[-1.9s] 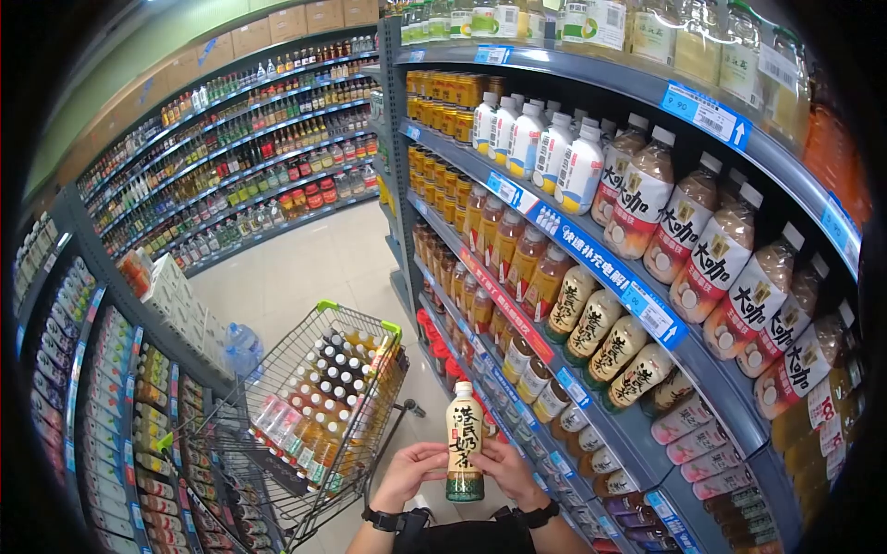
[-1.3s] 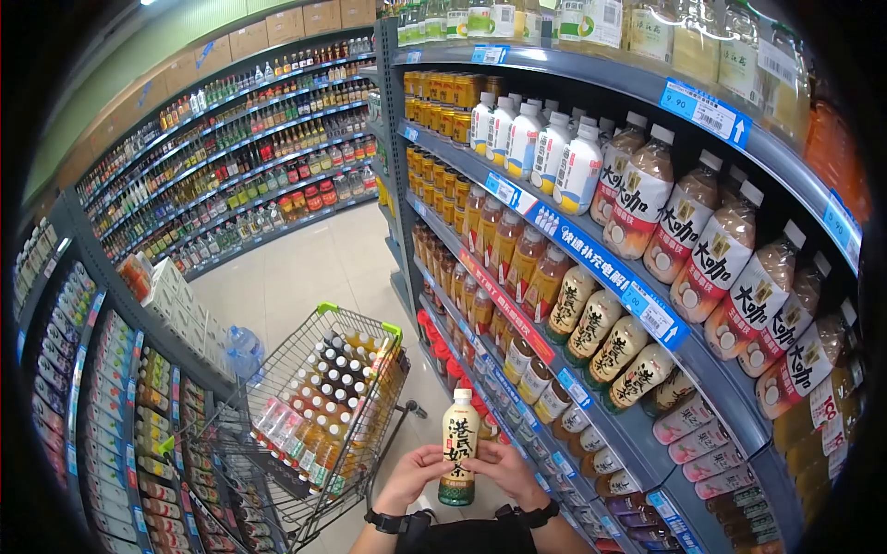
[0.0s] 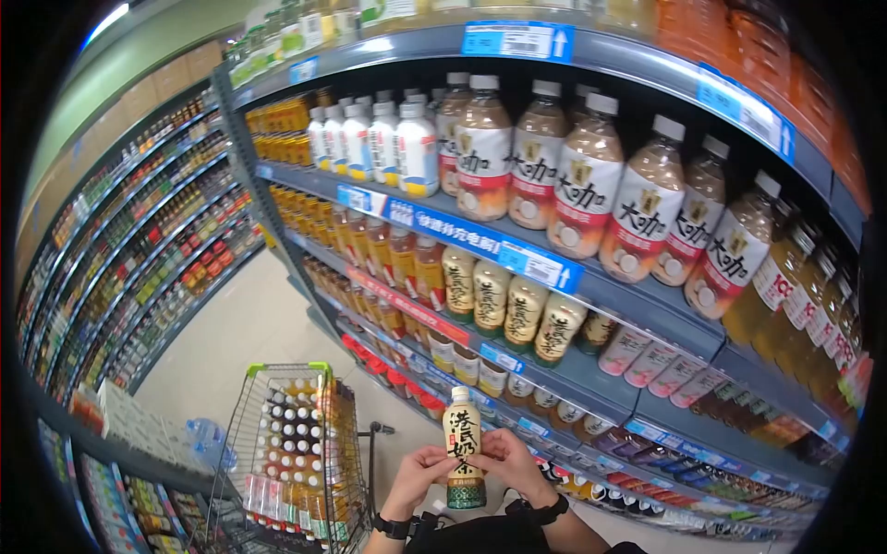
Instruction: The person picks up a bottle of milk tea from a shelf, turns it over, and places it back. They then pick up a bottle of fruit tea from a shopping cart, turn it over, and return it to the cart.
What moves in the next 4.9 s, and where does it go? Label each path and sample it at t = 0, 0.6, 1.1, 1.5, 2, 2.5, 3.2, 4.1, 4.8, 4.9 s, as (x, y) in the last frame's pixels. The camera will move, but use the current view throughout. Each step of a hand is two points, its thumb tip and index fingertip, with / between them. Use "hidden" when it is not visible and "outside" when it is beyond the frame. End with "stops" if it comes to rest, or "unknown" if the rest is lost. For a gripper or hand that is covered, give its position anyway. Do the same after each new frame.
cream and green milk tea bottle: (463, 447) (577, 401) (593, 349) (593, 352) (594, 347) stops
wire shopping cart with green corners: (291, 464) (291, 464) (291, 464) (291, 464) (291, 464) (291, 464) (291, 464) (272, 483) (294, 509) (299, 518)
left hand: (451, 460)/(452, 453) (563, 427)/(563, 393) (584, 362)/(579, 338) (583, 361)/(576, 343) (585, 361)/(579, 343) (520, 397)/(513, 384) (295, 511)/(292, 506) (313, 519)/(327, 532) (344, 541)/(353, 553) (354, 550)/outside
right hand: (472, 458)/(481, 443) (576, 427)/(591, 396) (596, 364)/(605, 346) (600, 360)/(606, 349) (597, 366)/(603, 354) (564, 402)/(566, 393) (348, 481)/(343, 471) (316, 466)/(315, 445) (338, 488)/(335, 456) (347, 496)/(343, 463)

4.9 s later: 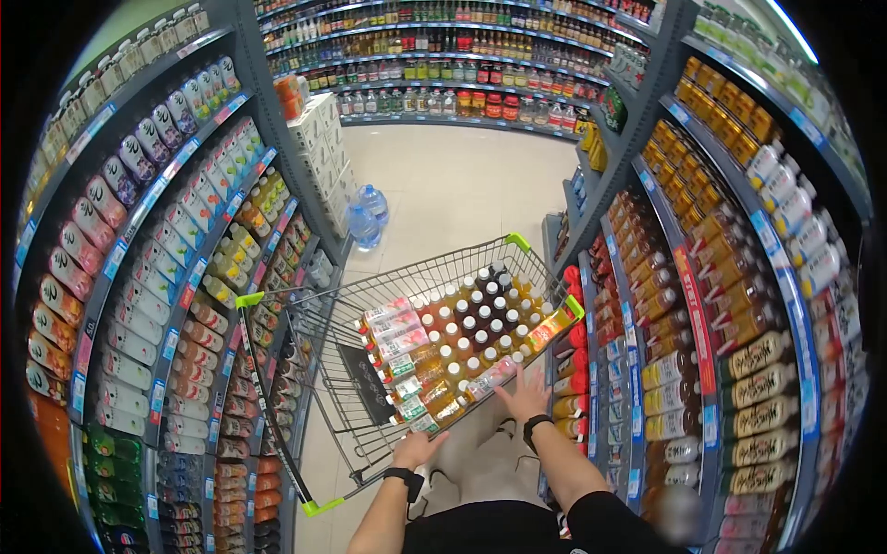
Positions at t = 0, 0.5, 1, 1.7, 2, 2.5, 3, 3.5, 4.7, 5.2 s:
wire shopping cart with green corners: (427, 360) (427, 429) (441, 484) (432, 500) (430, 491) stops
pink and white peach tea bottle: (491, 378) (491, 378) (491, 378) (491, 378) (491, 378) (491, 378) (487, 510) (479, 519) (486, 488) (488, 504)
left hand: (448, 435)/(429, 443) (441, 506)/(419, 502) outside outside outside (448, 535)/(441, 525) (471, 531)/(464, 514) (472, 537)/(459, 522) (507, 524)/(492, 503) (513, 542)/(502, 525)
right hand: (496, 390)/(523, 365) (487, 464)/(522, 436) (504, 532)/(519, 504) outside/(511, 541) outside/(511, 530) (509, 537)/(512, 516) (502, 492)/(505, 487) (483, 510)/(489, 506) (532, 534)/(507, 505) (532, 546)/(519, 533)

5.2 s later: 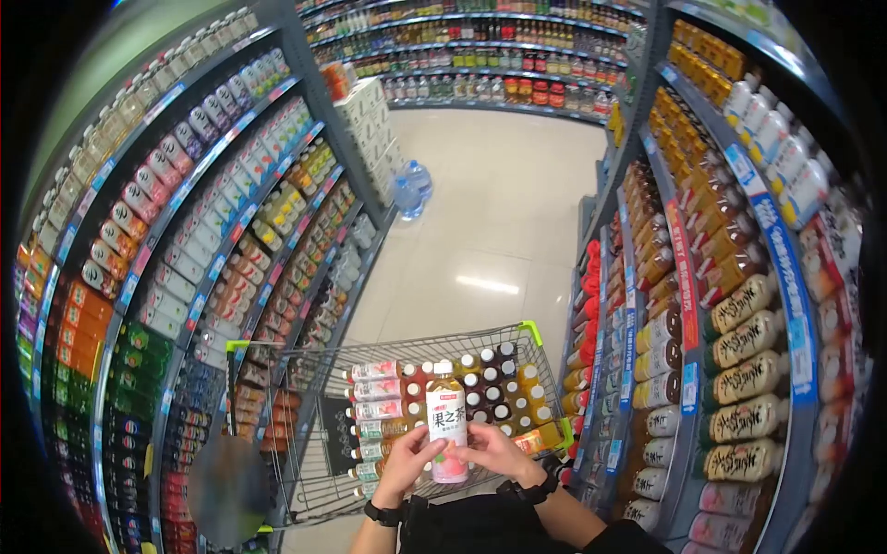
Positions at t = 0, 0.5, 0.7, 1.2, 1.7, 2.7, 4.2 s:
pink and white peach tea bottle: (446, 424) (427, 464) (423, 476) (431, 528) (438, 528) (437, 499) (440, 473)
left hand: (440, 444)/(438, 429) (420, 477)/(429, 469) (417, 490)/(426, 476) (426, 542)/(427, 498) (435, 548)/(435, 502) (439, 523)/(441, 487) (426, 481)/(435, 456)
right hand: (455, 450)/(448, 435) (435, 483)/(439, 464) (431, 493)/(436, 472) (440, 544)/(439, 505) (446, 549)/(445, 515) (452, 527)/(459, 484) (451, 495)/(464, 452)

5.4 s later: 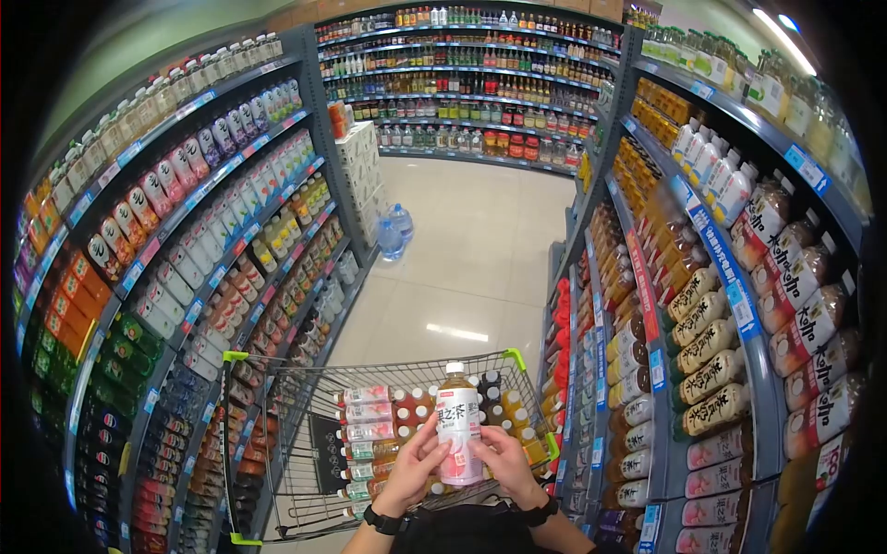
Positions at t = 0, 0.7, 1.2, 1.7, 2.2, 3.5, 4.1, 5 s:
pink and white peach tea bottle: (457, 425) (463, 431) (461, 435) (462, 434) (455, 438) (459, 428) (506, 433) (702, 471)
left hand: (445, 447)/(436, 417) (442, 440)/(447, 425) (457, 451)/(461, 439) (442, 445)/(445, 431) (452, 453)/(450, 430) (440, 444)/(436, 423) (480, 456)/(481, 428) (667, 490)/(699, 454)
right hand: (474, 445)/(472, 428) (473, 447)/(474, 420) (472, 449)/(466, 428) (473, 447)/(474, 428) (458, 465)/(459, 439) (475, 446)/(472, 425) (506, 453)/(504, 433) (691, 475)/(723, 466)

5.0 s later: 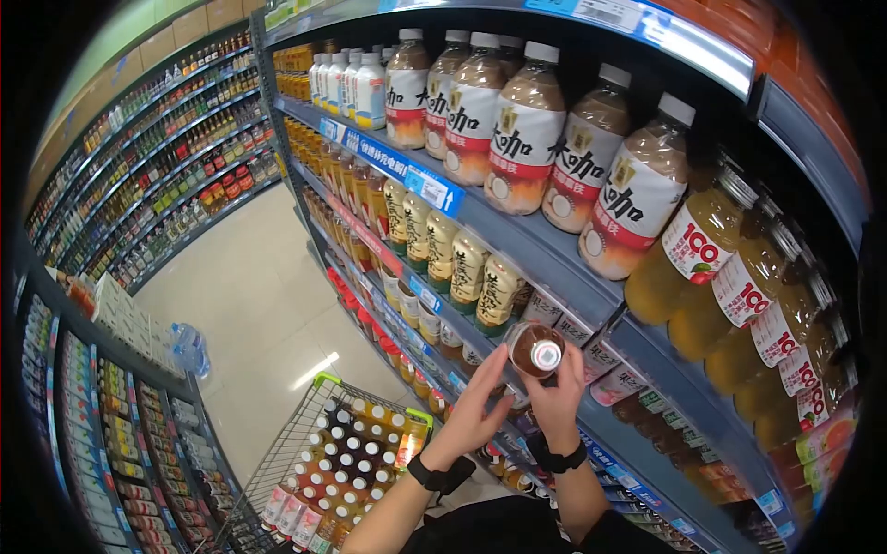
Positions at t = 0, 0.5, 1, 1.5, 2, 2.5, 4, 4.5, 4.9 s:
pink and white peach tea bottle: (536, 352) (527, 320) stops
pink and white peach tea bottle: (306, 526) (306, 526) (306, 526) (306, 526) (306, 526) (304, 529) (335, 485) (355, 494) (349, 501)
left hand: (512, 401)/(508, 351) (509, 376)/(505, 331) (497, 375)/(493, 333) (360, 482)/(358, 476) outside (292, 544)/(292, 549) (349, 497)/(339, 483) (355, 508)/(342, 494) (357, 515)/(339, 499)
right hand: (526, 367)/(553, 333) (520, 350)/(545, 331) (514, 377)/(523, 363) (395, 463)/(392, 446) (333, 526)/(336, 519) (309, 508)/(315, 501) (371, 505)/(352, 479) (366, 497)/(353, 482) (362, 507)/(346, 485)

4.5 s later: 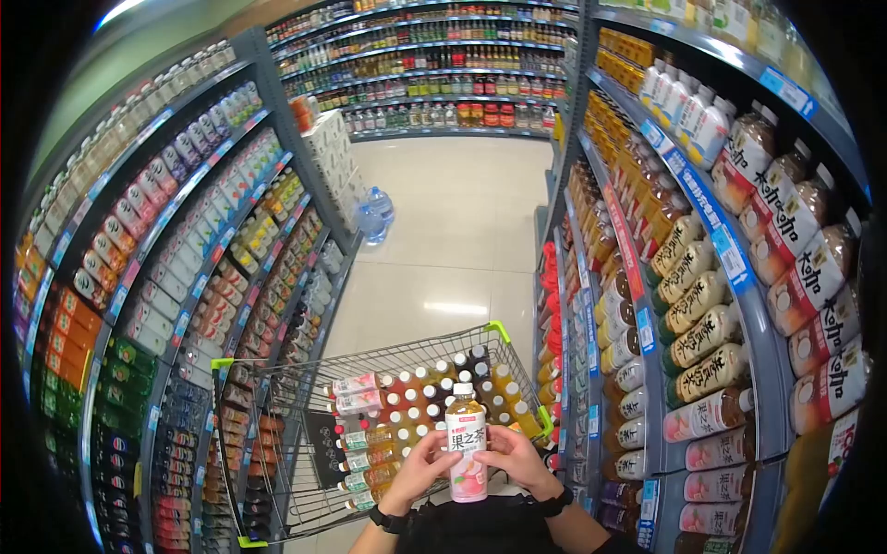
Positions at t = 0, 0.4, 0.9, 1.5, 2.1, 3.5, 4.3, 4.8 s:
left hand: (456, 455)/(454, 434) (452, 461)/(449, 436) (451, 447)/(450, 430) (450, 454)/(454, 437) (444, 452)/(446, 436) (462, 478)/(459, 438) (464, 479)/(460, 437) (454, 441)/(456, 422)
right hand: (477, 455)/(475, 433) (467, 459)/(468, 431) (478, 444)/(476, 425) (477, 452)/(467, 437) (477, 452)/(469, 434) (479, 475)/(475, 437) (480, 474)/(477, 436) (486, 448)/(488, 416)

